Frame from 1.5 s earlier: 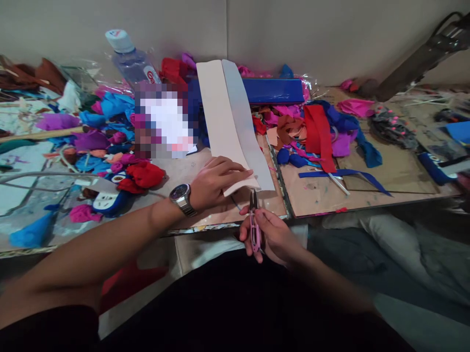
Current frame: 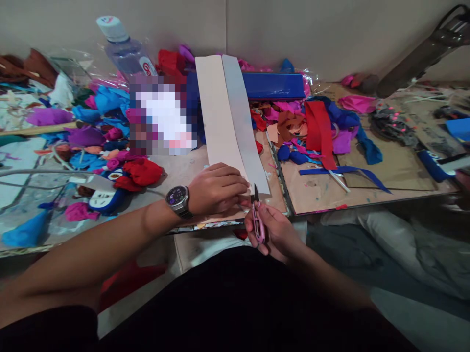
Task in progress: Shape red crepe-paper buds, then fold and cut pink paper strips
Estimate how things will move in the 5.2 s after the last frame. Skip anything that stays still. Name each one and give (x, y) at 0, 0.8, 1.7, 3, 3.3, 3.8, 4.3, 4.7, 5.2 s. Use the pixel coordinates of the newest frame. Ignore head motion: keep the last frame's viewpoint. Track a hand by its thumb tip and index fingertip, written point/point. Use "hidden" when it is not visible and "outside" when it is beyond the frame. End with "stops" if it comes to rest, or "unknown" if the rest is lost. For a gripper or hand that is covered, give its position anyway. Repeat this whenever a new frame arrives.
left hand: (244, 195)/(250, 192) (246, 199)/(251, 195) (244, 202)/(253, 197) (250, 213)/(255, 204) (249, 212)/(255, 202) (246, 208)/(254, 198) (250, 212)/(255, 201) (250, 213)/(255, 203) (250, 213)/(255, 205)

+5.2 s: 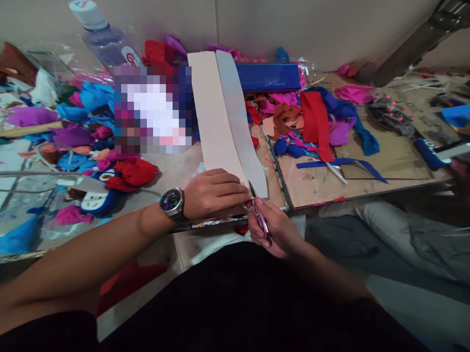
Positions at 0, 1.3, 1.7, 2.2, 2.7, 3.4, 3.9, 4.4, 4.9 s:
pale pink crepe paper sheet: (223, 127) (226, 131) (226, 131) (227, 132) (230, 133) (230, 134) (233, 139) (231, 139) (233, 144)
left hand: (247, 209)/(252, 201) (242, 212)/(254, 207) (242, 211)/(253, 206) (243, 211)/(256, 202) (244, 210)/(256, 194) (242, 210)/(257, 194) (238, 213)/(261, 200) (237, 216)/(260, 202) (239, 203)/(256, 189)
right hand: (254, 196)/(250, 212) (257, 192)/(261, 228) (255, 193)/(260, 231) (257, 191)/(262, 229) (260, 190)/(266, 228) (262, 189)/(266, 226) (262, 188)/(261, 215) (258, 190)/(255, 209) (262, 189)/(259, 211)

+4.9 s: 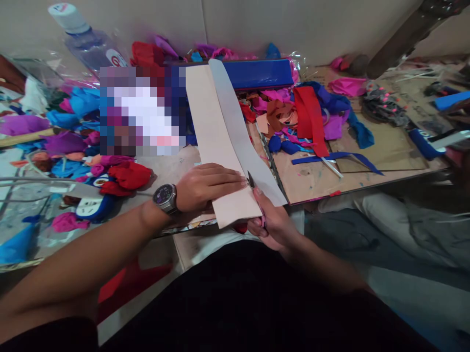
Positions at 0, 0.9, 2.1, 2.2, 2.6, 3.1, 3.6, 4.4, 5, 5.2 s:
pale pink crepe paper sheet: (224, 143) (225, 144) (228, 146) (228, 146) (228, 149) (228, 149) (229, 149) (229, 149) (231, 155) (231, 154)
left hand: (233, 202)/(250, 187) (232, 207)/(252, 191) (235, 198)/(251, 186) (234, 200)/(251, 187) (233, 204)/(251, 188) (234, 205)/(252, 189) (234, 205)/(252, 189) (233, 203)/(252, 188) (232, 212)/(256, 195) (232, 207)/(255, 192)
right hand: (255, 187)/(254, 209) (254, 188)/(249, 199) (257, 191)/(258, 215) (257, 193)/(257, 215) (256, 193)/(256, 206) (255, 190)/(253, 202) (253, 193)/(254, 204) (255, 191)/(256, 206) (256, 190)/(248, 193) (258, 191)/(249, 192)

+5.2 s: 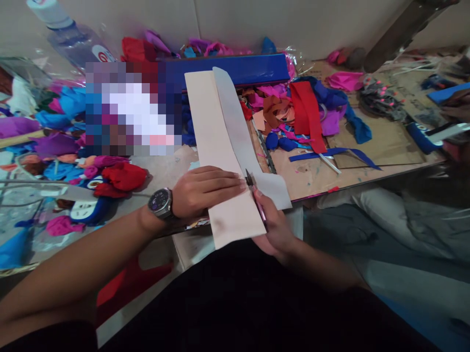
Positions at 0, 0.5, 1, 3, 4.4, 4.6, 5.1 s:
pink-handled scissors: (256, 198) (250, 199) (248, 193) hidden (260, 215) (262, 223) (255, 202)
pale pink crepe paper sheet: (225, 153) (225, 151) (226, 153) (227, 157) (231, 161) stops
left hand: (228, 206)/(250, 191) (230, 190)/(244, 178) (228, 189)/(243, 177) (227, 190)/(244, 178) (229, 199)/(248, 183) (230, 200)/(247, 182) (232, 204)/(251, 188)
right hand: (254, 189)/(245, 190) (249, 190)/(244, 200) (251, 195)/(245, 188) (248, 210)/(238, 218) (258, 209)/(250, 228) (258, 214)/(250, 230) (253, 204)/(244, 216)

